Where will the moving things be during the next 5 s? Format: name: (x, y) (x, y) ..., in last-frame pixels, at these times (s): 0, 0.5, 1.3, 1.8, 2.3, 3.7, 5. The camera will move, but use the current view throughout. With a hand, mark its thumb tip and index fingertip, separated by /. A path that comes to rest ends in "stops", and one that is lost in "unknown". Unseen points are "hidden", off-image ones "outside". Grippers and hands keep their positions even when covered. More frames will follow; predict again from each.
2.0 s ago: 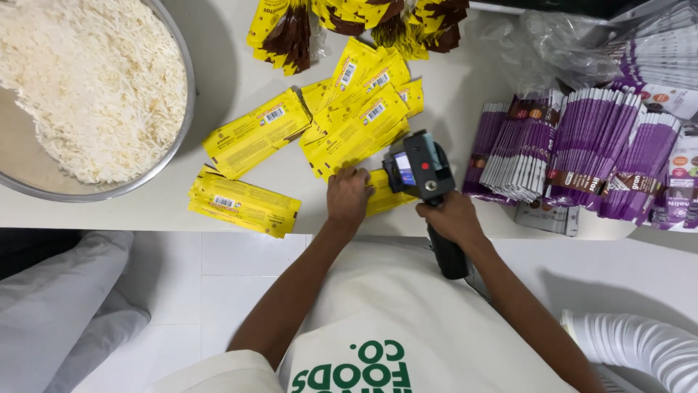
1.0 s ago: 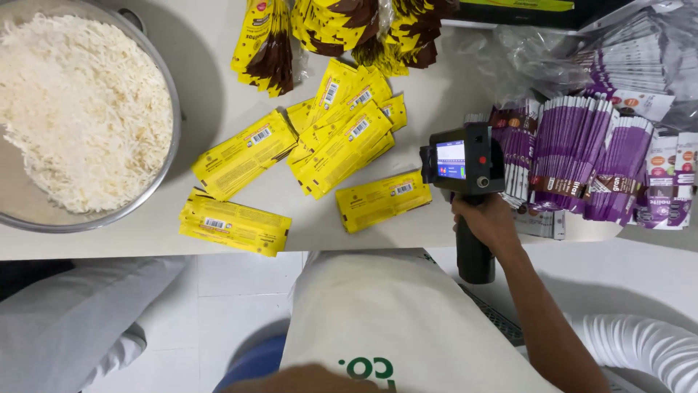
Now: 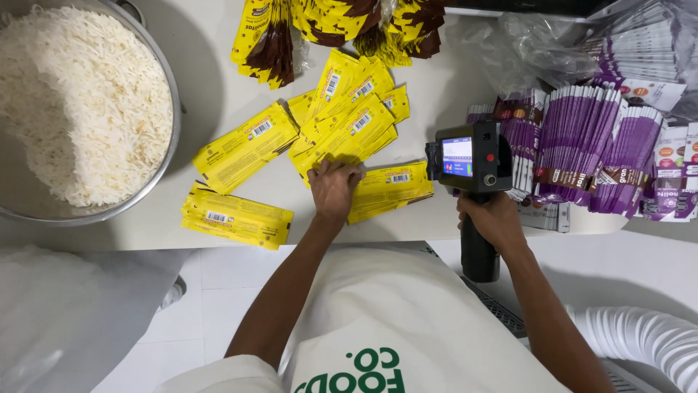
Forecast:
black handheld inkjet printer: (474, 176) (431, 182) (458, 174) (436, 178) (425, 171) (464, 177) (464, 176)
yellow wrapper: (384, 188) (349, 152) (349, 152) (349, 152) hidden hidden hidden
yellow wrapper: hidden (376, 194) (382, 183) (339, 141) (338, 142) hidden hidden
left hand: (361, 174)/(359, 175) (362, 185)/(359, 170) (356, 179)/(356, 178) (354, 172)/(352, 162) (359, 182)/(355, 173) (346, 173)/(342, 168) (356, 188)/(352, 186)
right hand: (448, 196)/(464, 214) (412, 208)/(428, 218) (438, 201)/(445, 211) (416, 205)/(427, 213) (408, 200)/(423, 200) (443, 201)/(452, 216) (442, 197)/(454, 211)

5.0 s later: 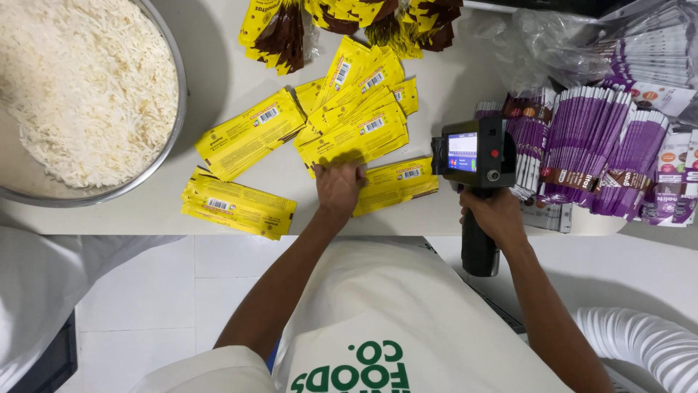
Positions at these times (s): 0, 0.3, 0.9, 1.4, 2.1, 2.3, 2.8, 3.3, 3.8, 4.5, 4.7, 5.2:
black handheld inkjet printer: (477, 171) (459, 175) (465, 171) (434, 175) (426, 179) (433, 175) (440, 179) (466, 169) (423, 180) (429, 181) (429, 180) (479, 170)
yellow wrapper: (392, 182) (347, 123) (344, 116) stops
yellow wrapper: hidden (386, 186) (381, 153) (353, 140) (353, 140) (353, 140) hidden hidden hidden hidden hidden hidden
yellow wrapper: hidden hidden (389, 189) (383, 187) (379, 190) (383, 187) (350, 140) (350, 141) hidden hidden hidden hidden
yellow wrapper: hidden hidden hidden hidden hidden hidden (382, 188) (393, 184) (359, 139) hidden hidden hidden
yellow wrapper: hidden hidden hidden hidden hidden hidden hidden hidden (378, 190) (366, 144) stops
yellow wrapper: hidden hidden hidden hidden hidden hidden hidden hidden hidden (380, 190) (382, 191) (391, 174)
left hand: (364, 179)/(360, 178) (344, 153)/(340, 149) (353, 162)/(349, 158) (368, 182)/(366, 175) (369, 185)/(365, 178) (366, 184)/(362, 178) (364, 176)/(359, 169) (368, 185)/(364, 183) (369, 186)/(364, 178) (370, 187)/(365, 177) (369, 188)/(365, 180) (362, 171)/(358, 169)
right hand: (454, 192)/(464, 207) (437, 199)/(451, 210) (442, 194)/(450, 206) (418, 202)/(429, 207) (414, 206)/(423, 207) (420, 202)/(433, 203) (427, 205)/(437, 211) (446, 198)/(457, 205) (413, 208)/(423, 206) (418, 205)/(428, 209) (419, 203)/(430, 205) (456, 196)/(465, 206)

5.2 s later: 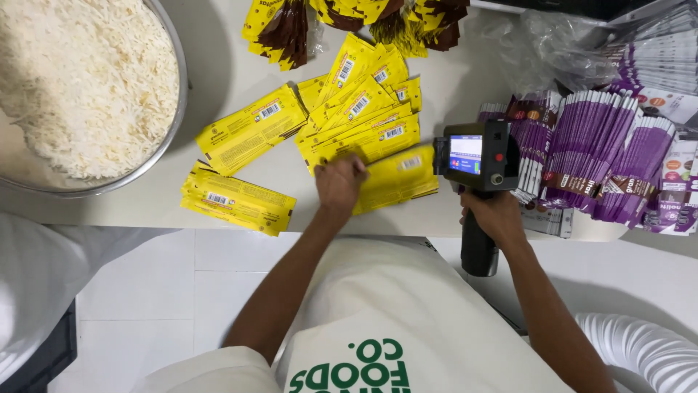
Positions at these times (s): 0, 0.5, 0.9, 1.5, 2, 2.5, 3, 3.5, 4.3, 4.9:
black handheld inkjet printer: (479, 174) (426, 183) (448, 179) (467, 174) (484, 181) (496, 187) (457, 199) (420, 193) (469, 189) (423, 193)
yellow wrapper: (390, 175) (353, 138) hidden hidden hidden hidden hidden hidden hidden hidden
yellow wrapper: hidden (380, 190) (367, 132) (362, 135) hidden hidden hidden hidden hidden hidden
yellow wrapper: hidden hidden (383, 186) (389, 182) (377, 127) (360, 105) stops
yellow wrapper: hidden hidden hidden hidden (391, 185) (403, 179) (385, 194) (372, 201) (387, 193) (357, 151)
left hand: (361, 172)/(357, 170) (369, 186)/(362, 182) (360, 162)/(353, 151) (370, 183)/(365, 175) (365, 149)/(356, 134) (391, 187)/(389, 142) (371, 199)/(363, 177) (362, 197)/(359, 185) stops
right hand: (455, 199)/(463, 210) (417, 207)/(427, 212) (431, 206)/(441, 215) (445, 202)/(455, 211) (463, 205)/(468, 217) (470, 212)/(471, 215) (437, 220)/(445, 233) (404, 217)/(419, 222) (450, 210)/(456, 224) (410, 220)/(422, 223)

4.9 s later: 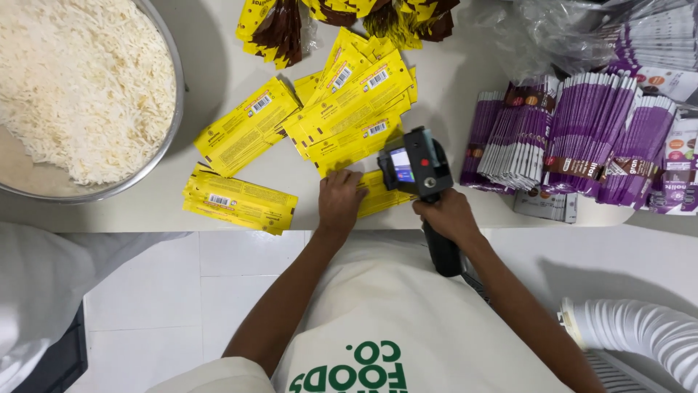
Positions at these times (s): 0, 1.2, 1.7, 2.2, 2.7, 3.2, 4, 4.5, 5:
black handheld inkjet printer: (423, 181) (470, 174) (414, 181) (469, 166) (414, 182) (469, 170) (467, 165) (428, 180) (456, 168)
yellow wrapper: hidden (386, 179) (344, 145) (344, 145) hidden hidden hidden hidden hidden
yellow wrapper: hidden hidden (372, 194) (389, 185) (344, 148) (344, 148) hidden hidden hidden
yellow wrapper: hidden hidden hidden hidden (374, 195) (374, 159) (347, 151) hidden hidden
left hand: (366, 191)/(362, 177) (353, 178)/(351, 178) (362, 189)/(357, 182) (357, 188)/(354, 185) (366, 190)/(363, 180) (348, 171)/(344, 166) (364, 184)/(366, 179) (363, 190)/(359, 179) (360, 189)/(356, 183)
right hand: (412, 208)/(424, 212) (451, 199)/(457, 211) (407, 211)/(418, 212) (448, 196)/(456, 201) (406, 209)/(417, 212) (447, 197)/(455, 209) (447, 193)/(457, 204) (415, 205)/(428, 207) (436, 198)/(447, 208)

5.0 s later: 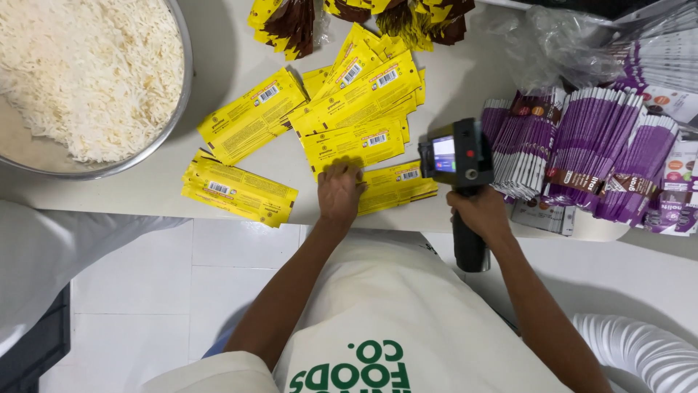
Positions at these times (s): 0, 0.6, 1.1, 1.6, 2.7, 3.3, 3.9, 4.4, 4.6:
black handheld inkjet printer: (461, 171) (425, 181) (474, 176) (420, 182) (443, 173) (478, 175) (428, 177) (437, 182) (421, 183)
yellow wrapper: (390, 184) (339, 138) hidden hidden hidden hidden hidden hidden hidden
yellow wrapper: hidden hidden (390, 182) (349, 135) hidden hidden hidden hidden hidden
yellow wrapper: hidden hidden hidden hidden (385, 186) (389, 167) (353, 132) hidden hidden
yellow wrapper: hidden hidden hidden hidden hidden hidden (379, 188) (349, 137) (349, 136)
left hand: (363, 186)/(359, 180) (365, 185)/(361, 172) (357, 175)/(356, 175) (365, 184)/(363, 175) (365, 182)/(363, 174) (355, 169)/(352, 165) (364, 182)/(363, 173) (362, 177)/(359, 165) (365, 185)/(362, 177)
right hand: (439, 199)/(449, 210) (412, 207)/(426, 210) (449, 200)/(456, 210) (409, 205)/(421, 208) (424, 202)/(437, 205) (452, 200)/(458, 214) (412, 203)/(426, 205) (421, 208)/(434, 215) (408, 206)/(421, 210)

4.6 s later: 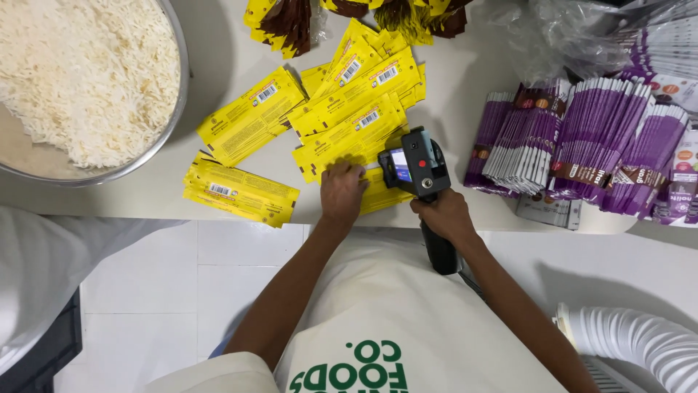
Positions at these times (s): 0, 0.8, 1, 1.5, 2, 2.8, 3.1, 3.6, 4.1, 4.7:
black handheld inkjet printer: (422, 180) (421, 178) (441, 172) (420, 182) (477, 177) (422, 184) (463, 176) (424, 184) (473, 174) (424, 185)
yellow wrapper: hidden (377, 189) (387, 183) (351, 136) hidden hidden hidden hidden hidden hidden
yellow wrapper: hidden hidden hidden hidden (393, 183) (355, 147) hidden hidden hidden hidden
yellow wrapper: hidden hidden hidden hidden hidden hidden (391, 184) (355, 135) (355, 135) hidden
yellow wrapper: hidden hidden hidden hidden hidden hidden hidden (378, 191) (392, 185) (359, 147)
right hand: (409, 204)/(422, 208) (410, 205)/(423, 208) (422, 200)/(436, 205) (409, 209)/(424, 212) (455, 201)/(461, 212) (407, 208)/(421, 210) (444, 204)/(451, 213) (412, 210)/(426, 217) (452, 201)/(462, 208) (412, 209)/(427, 213)

